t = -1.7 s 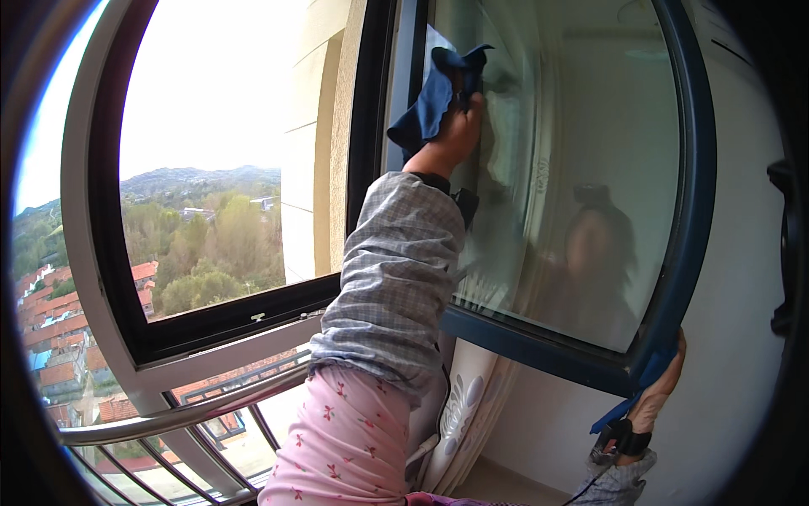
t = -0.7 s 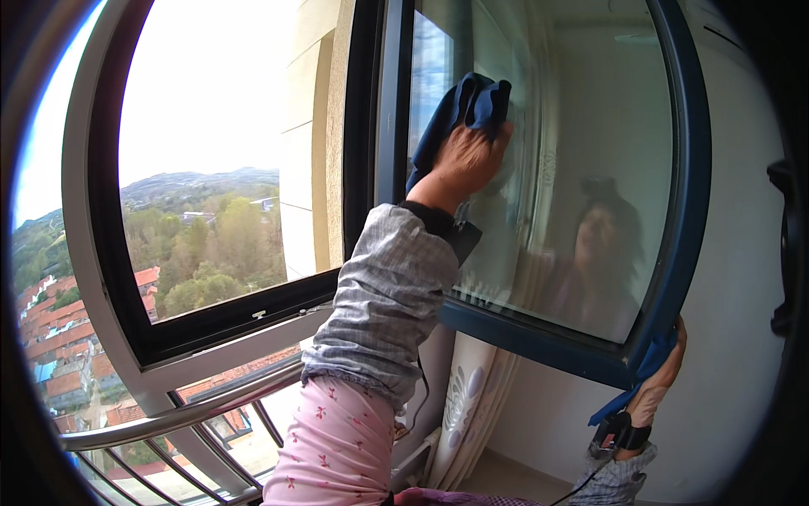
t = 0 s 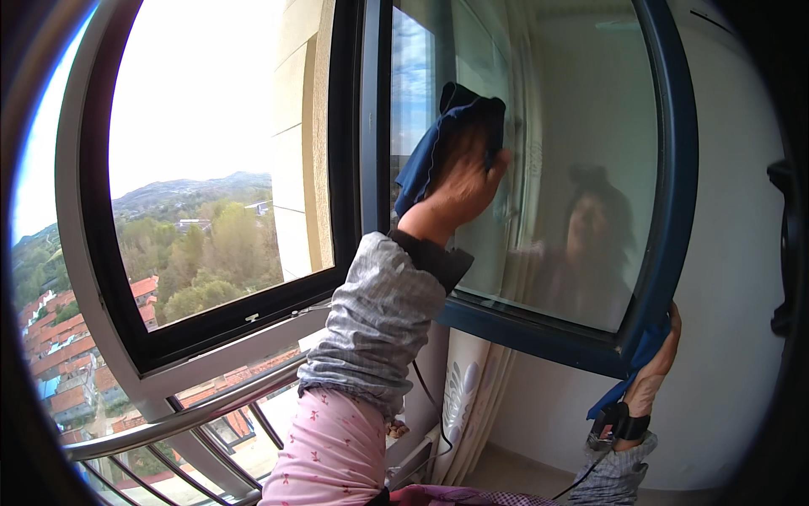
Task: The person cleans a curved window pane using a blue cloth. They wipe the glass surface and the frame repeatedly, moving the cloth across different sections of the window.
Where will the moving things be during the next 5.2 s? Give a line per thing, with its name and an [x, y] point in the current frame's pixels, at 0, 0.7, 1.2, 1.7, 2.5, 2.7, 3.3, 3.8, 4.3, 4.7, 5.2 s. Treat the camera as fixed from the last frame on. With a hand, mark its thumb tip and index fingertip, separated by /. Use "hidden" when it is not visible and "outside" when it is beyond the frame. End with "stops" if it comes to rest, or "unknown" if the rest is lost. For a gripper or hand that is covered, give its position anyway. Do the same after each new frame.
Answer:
blue cleaning cloth: [453, 124] [497, 241] [488, 245] [439, 207] [439, 243] [436, 184] [461, 187] [400, 153] [444, 117] [430, 183] [435, 179]
left hand: [509, 157]/[487, 121] [519, 291]/[521, 250] [512, 286]/[507, 247] [489, 232]/[477, 208] [472, 271]/[474, 244] [507, 213]/[481, 176] [536, 233]/[514, 186] [457, 156]/[427, 132] [474, 148]/[448, 112] [491, 195]/[476, 171] [491, 196]/[481, 172]
right hand: [681, 335]/[671, 300] [676, 337]/[671, 297] [676, 335]/[672, 298] [673, 336]/[673, 299] [680, 332]/[675, 300] [679, 338]/[675, 301] [670, 377]/[678, 300] [685, 341]/[676, 302] [677, 344]/[673, 303] [676, 329]/[673, 299] [681, 331]/[675, 301]

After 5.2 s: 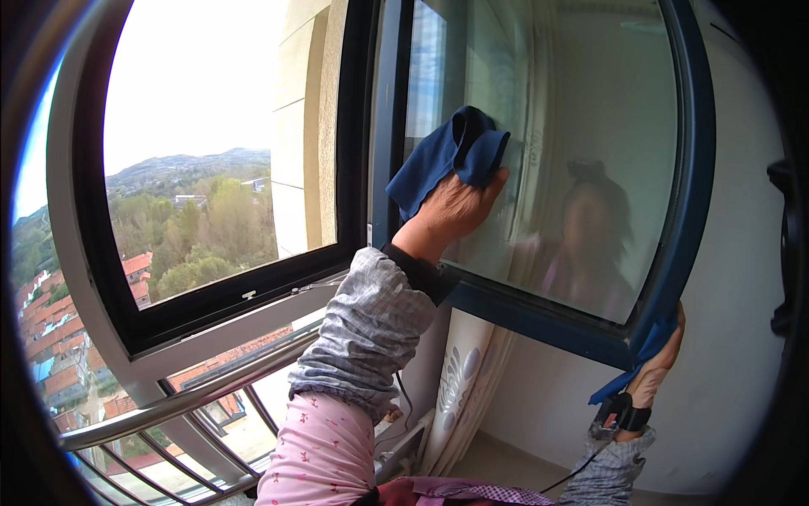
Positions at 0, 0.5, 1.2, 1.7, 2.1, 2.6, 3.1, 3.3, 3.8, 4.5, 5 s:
blue cleaning cloth: [450, 154] [473, 150] [454, 83] [506, 89] [514, 120] [469, 9] [434, 23] [519, 20] [634, 117] [623, 92] [618, 60]
left hand: [507, 176]/[497, 151] [526, 184]/[520, 158] [511, 96]/[498, 86] [552, 117]/[548, 97] [567, 160]/[579, 124] [517, 18]/[507, 23] [495, 15]/[475, 3] [591, 36]/[568, 18] [676, 160]/[691, 138] [677, 134]/[675, 106] [668, 97]/[647, 91]
right hand: [683, 327]/[678, 297] [681, 335]/[679, 298] [684, 329]/[677, 298] [684, 328]/[676, 299] [683, 335]/[679, 298] [684, 335]/[680, 302] [682, 334]/[677, 297] [687, 325]/[673, 295] [680, 317]/[670, 293] [672, 316]/[662, 291] [671, 316]/[659, 292]

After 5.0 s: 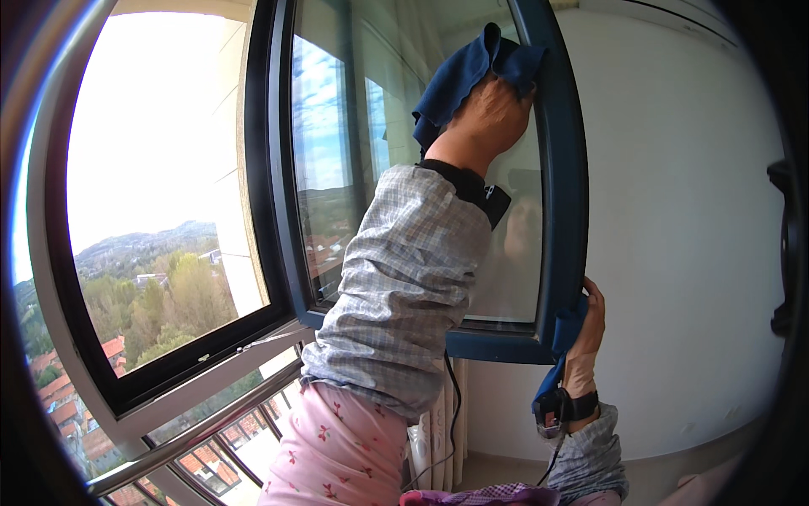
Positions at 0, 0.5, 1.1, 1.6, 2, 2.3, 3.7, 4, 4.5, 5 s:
blue cleaning cloth: [474, 73] [490, 164] [296, 157] [299, 154] [299, 153] [299, 152] [300, 152] [302, 147] [337, 169] [410, 223]
blue cleaning cloth: [565, 335] [574, 333] [586, 338] [584, 338] [584, 339] [584, 339] [584, 336] [576, 333] stops
left hand: [531, 90]/[512, 92] [519, 185]/[521, 158] [338, 145]/[324, 133] [339, 147]/[321, 133] unknown
right hand: [597, 297]/[583, 278] [605, 295]/[593, 275] [614, 298]/[602, 278] [615, 304]/[603, 280] [618, 301]/[606, 280] [618, 301]/[605, 279] [616, 302]/[609, 278] [601, 294]/[609, 273] [584, 296]/[602, 278] [583, 296]/[600, 278]

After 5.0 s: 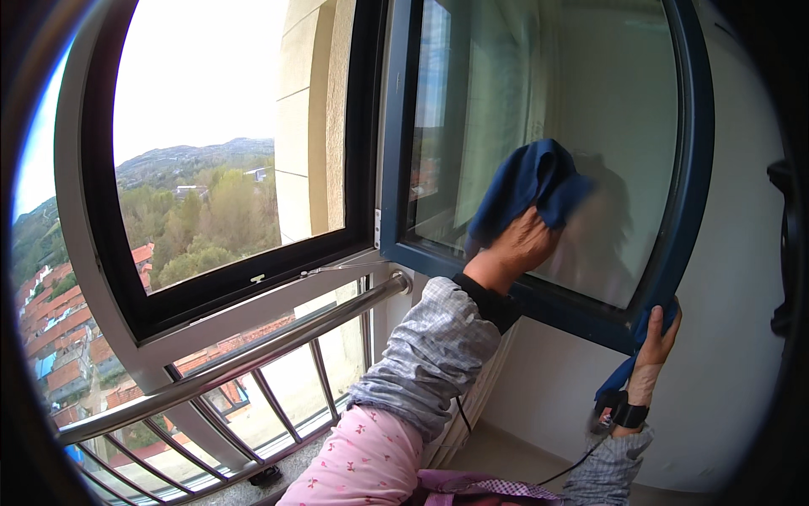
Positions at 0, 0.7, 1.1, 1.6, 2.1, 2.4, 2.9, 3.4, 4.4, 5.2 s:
blue cleaning cloth: [528, 186] [499, 187] [406, 215] [420, 221] [430, 224] [476, 269] [478, 281] [483, 282] [406, 238] [412, 247]
left hand: [561, 222]/[571, 199] [542, 224]/[534, 200] [466, 220]/[446, 205] [482, 241]/[468, 222] [490, 247]/[478, 227] [496, 296]/[496, 261] [495, 301]/[492, 271] [498, 308]/[501, 281] [453, 250]/[434, 230] [461, 260]/[441, 240]

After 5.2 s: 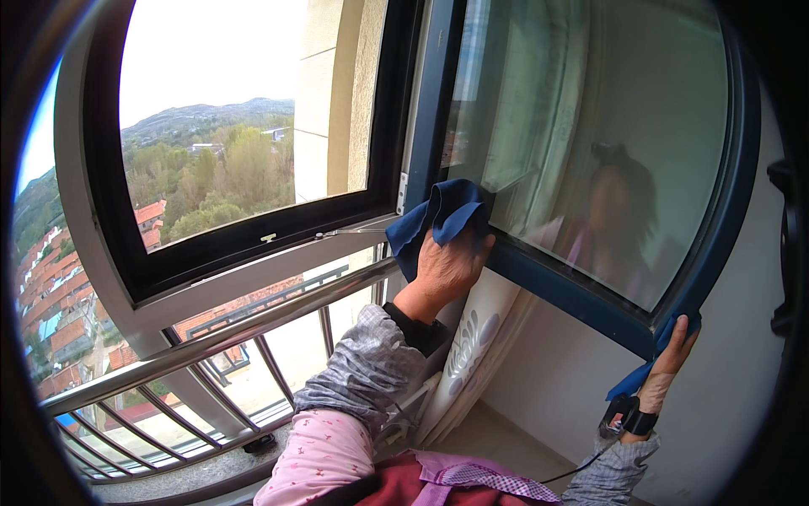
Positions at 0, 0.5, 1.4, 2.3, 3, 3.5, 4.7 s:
blue cleaning cloth: [439, 215] [448, 119] [467, 84] [563, 49] outside [699, 61] [511, 90]
left hand: [489, 234]/[470, 211] [509, 141]/[484, 125] [522, 103]/[500, 94] [627, 99]/[612, 65] outside [725, 99]/[717, 75] [565, 120]/[544, 86]

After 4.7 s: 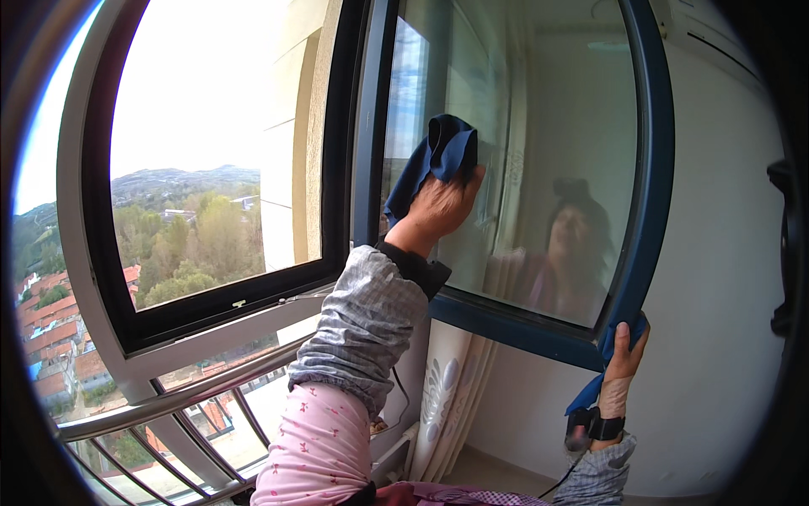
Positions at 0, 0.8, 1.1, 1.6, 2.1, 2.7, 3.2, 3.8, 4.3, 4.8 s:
blue cleaning cloth: [434, 156] [434, 163] [433, 229] [435, 187] [432, 260] [427, 232] [486, 246] [437, 243] [402, 260] [409, 255]
left hand: [482, 174]/[465, 146] [478, 187]/[472, 177] [476, 243]/[470, 217] [476, 199]/[467, 183] [472, 283]/[470, 255] [456, 254]/[452, 233] [505, 272]/[507, 222] [469, 263]/[468, 236] [449, 289]/[437, 266] [463, 285]/[447, 264]

